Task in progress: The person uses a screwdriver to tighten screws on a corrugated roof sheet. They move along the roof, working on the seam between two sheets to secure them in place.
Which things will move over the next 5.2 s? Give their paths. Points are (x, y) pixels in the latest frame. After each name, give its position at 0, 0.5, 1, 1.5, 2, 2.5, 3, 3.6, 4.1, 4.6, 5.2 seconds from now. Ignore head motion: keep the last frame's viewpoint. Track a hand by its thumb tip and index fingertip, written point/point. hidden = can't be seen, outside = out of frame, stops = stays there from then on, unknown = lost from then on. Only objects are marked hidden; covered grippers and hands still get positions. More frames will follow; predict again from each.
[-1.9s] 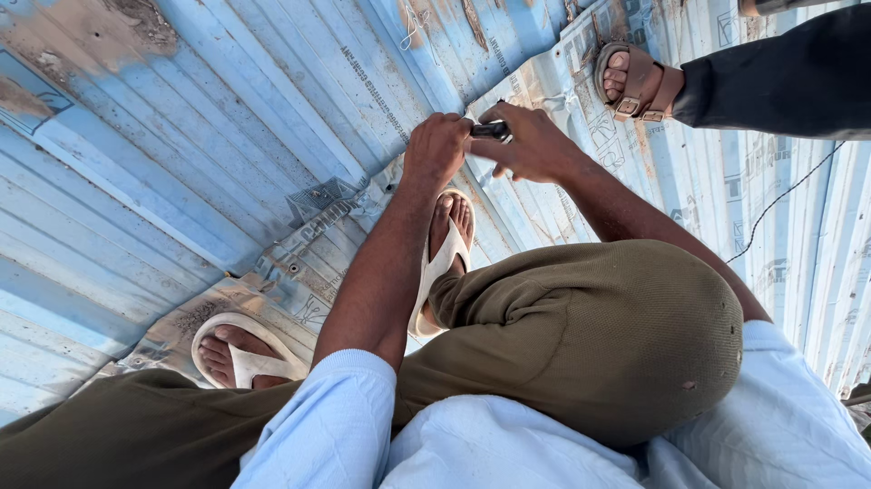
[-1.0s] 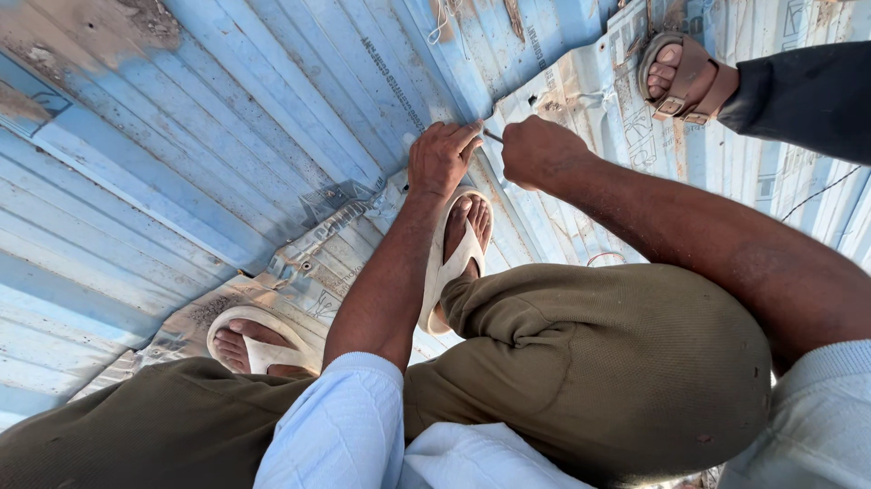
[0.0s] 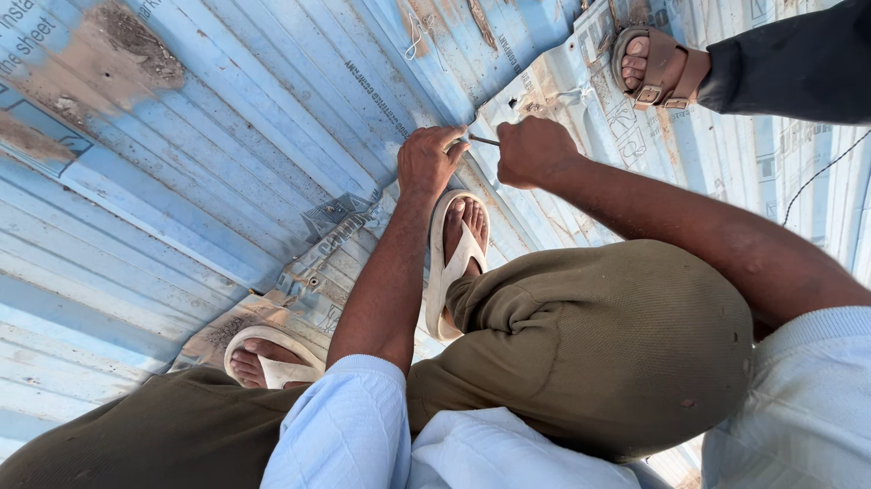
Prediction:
black-handled screwdriver: (499, 144) (488, 138) (497, 143) (484, 142) (493, 149) (491, 139) (484, 146) (501, 158) (481, 141) stops
right hand: (514, 158)/(520, 143) (505, 152)/(519, 144) (507, 146)/(519, 150) (497, 153)/(504, 158) (493, 153)/(513, 155) (492, 139)/(512, 135) (499, 164)/(511, 171) (498, 161)/(514, 169) (494, 165)/(512, 164) (496, 150)/(499, 150) (497, 155)/(507, 152)

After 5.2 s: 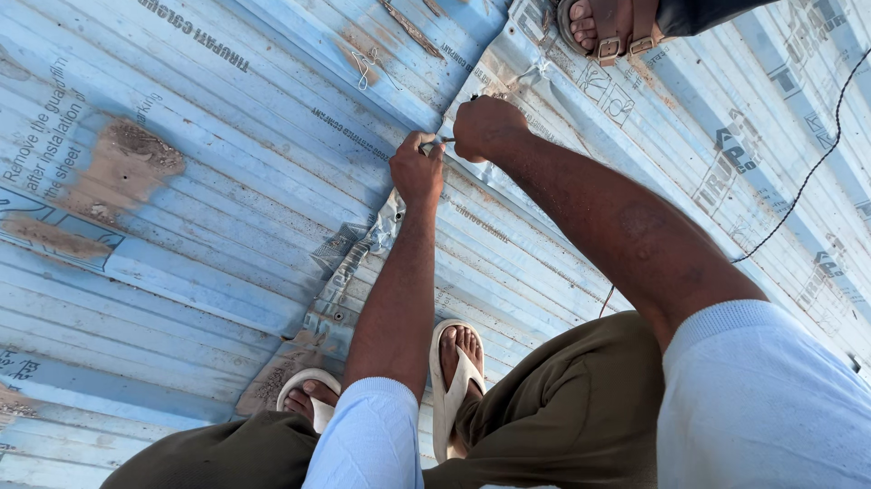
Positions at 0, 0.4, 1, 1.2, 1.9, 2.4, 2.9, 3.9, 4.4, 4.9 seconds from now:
right hand: (472, 151)/(482, 147) (482, 146)/(491, 136) (467, 156)/(489, 156) (461, 144)/(480, 150) (457, 147)/(476, 166) (466, 132)/(482, 130) (469, 161)/(471, 156) (482, 164)/(501, 157) (468, 151)/(489, 152) (468, 142)/(493, 160)

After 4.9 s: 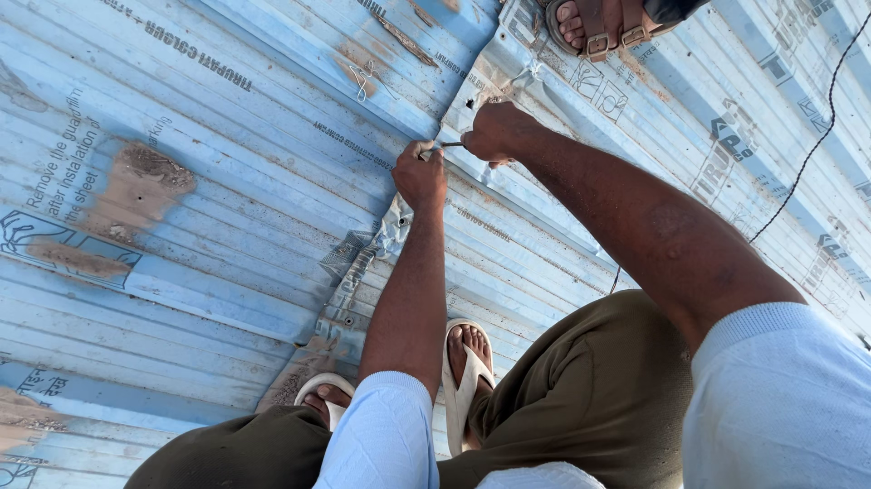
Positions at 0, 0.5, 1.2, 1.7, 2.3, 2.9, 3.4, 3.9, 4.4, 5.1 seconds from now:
black-handled screwdriver: (460, 144) (464, 142) (469, 143) (471, 146) (472, 149) outside (239, 132) (64, 267) outside (242, 479)
left hand: (439, 151)/(430, 146) (440, 147)/(430, 142) (442, 152)/(427, 140) (428, 159)/(415, 149) (131, 188)/(131, 183) (126, 277)/(97, 299) (138, 331)/(124, 352) (403, 485)/outside (452, 453)/(463, 465) (417, 479)/(425, 476)
right hand: (465, 141)/(490, 157) (468, 150)/(488, 136) (483, 140)/(487, 139) (467, 155)/(474, 135) (482, 153)/(484, 145) (448, 4)/outside unknown

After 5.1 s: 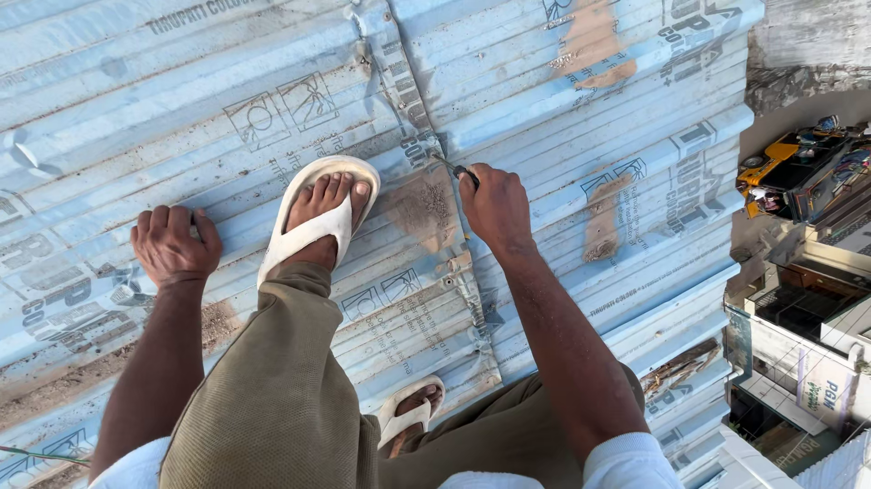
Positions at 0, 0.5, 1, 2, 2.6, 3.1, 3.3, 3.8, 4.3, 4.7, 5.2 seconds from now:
black-handled screwdriver: (463, 173) (452, 161) (445, 160) (449, 168) (448, 153) (438, 137) (434, 131) (424, 114) (442, 147) (456, 170) (445, 157)
left hand: (193, 215)/(189, 226) (201, 219)/(196, 229) (203, 216)/(195, 233) (201, 216)/(195, 231) (205, 217)/(198, 234) (195, 180)/(184, 194) (181, 168)/(171, 181) (215, 150)/(202, 159) (206, 210)/(196, 214) (426, 184)/(428, 158) (421, 175)/(425, 152)
right hand: (460, 172)/(468, 178) (461, 168)/(465, 182) (457, 167)/(467, 165) (454, 184)/(464, 187) (452, 175)/(465, 181) (437, 179)/(442, 183) (420, 191)/(424, 198) (420, 139)/(423, 147) (457, 167)/(473, 165) (455, 169)/(471, 175) (459, 171)/(463, 167)

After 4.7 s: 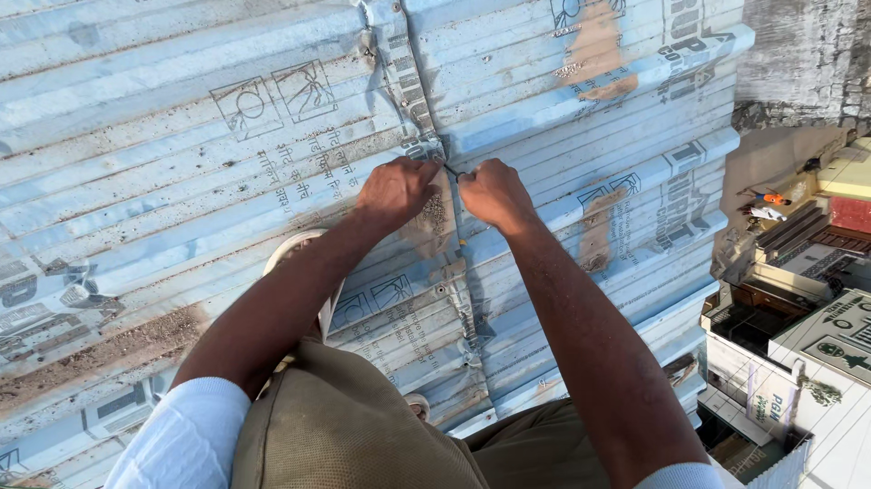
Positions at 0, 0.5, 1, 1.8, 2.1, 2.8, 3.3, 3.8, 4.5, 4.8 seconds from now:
black-handled screwdriver: (459, 177) (450, 161) (453, 164) (459, 168) (463, 165) (472, 155) (467, 159) (479, 171) (482, 161) (478, 160)
left hand: (427, 188)/(430, 162) (422, 179)/(428, 156) (427, 174)/(421, 147) (435, 171)/(441, 157) (431, 166)/(437, 156) (440, 163)/(438, 152) (432, 166)/(428, 154) stops
right hand: (458, 175)/(474, 183) (464, 176)/(468, 173) (447, 183)/(462, 186) (449, 169)/(472, 187) (440, 164)/(453, 164) (475, 172)/(493, 158) (470, 173)/(483, 163) (472, 180)/(493, 171) (474, 163)/(486, 155) (469, 164)/(491, 157)

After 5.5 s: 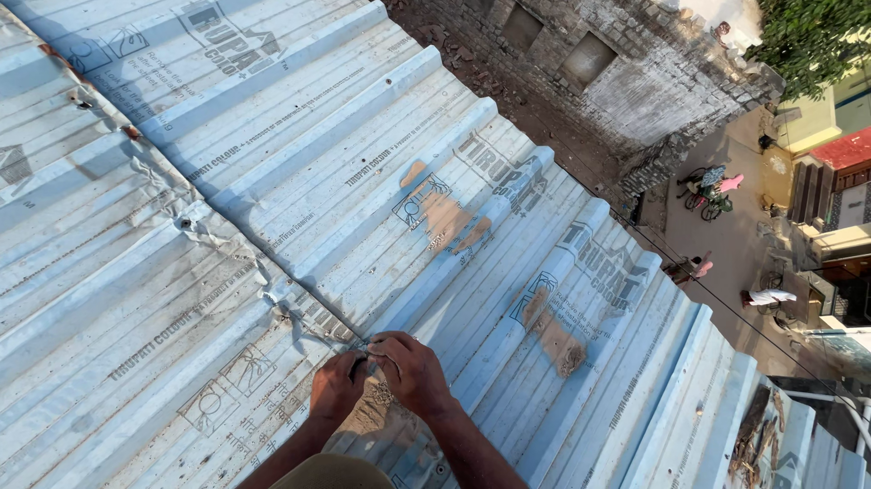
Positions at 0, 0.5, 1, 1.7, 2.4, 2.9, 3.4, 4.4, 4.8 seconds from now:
black-handled screwdriver: (372, 353) (376, 355) (380, 357) (378, 358) (375, 359) (376, 355) (379, 349) (384, 339) hidden
left hand: (365, 365)/(360, 358) (354, 370)/(347, 361) (364, 362)/(354, 358) (357, 368)/(351, 366) (359, 364)/(352, 362) (365, 364)/(362, 356) (354, 368)/(347, 362) stops
right hand: (373, 358)/(375, 345) (356, 361)/(359, 351) (378, 351)/(387, 342) (365, 347)/(382, 334) (373, 357)/(376, 340) (375, 352)/(384, 341) (358, 355)/(369, 338) (371, 351)/(379, 324) (356, 363)/(361, 341)

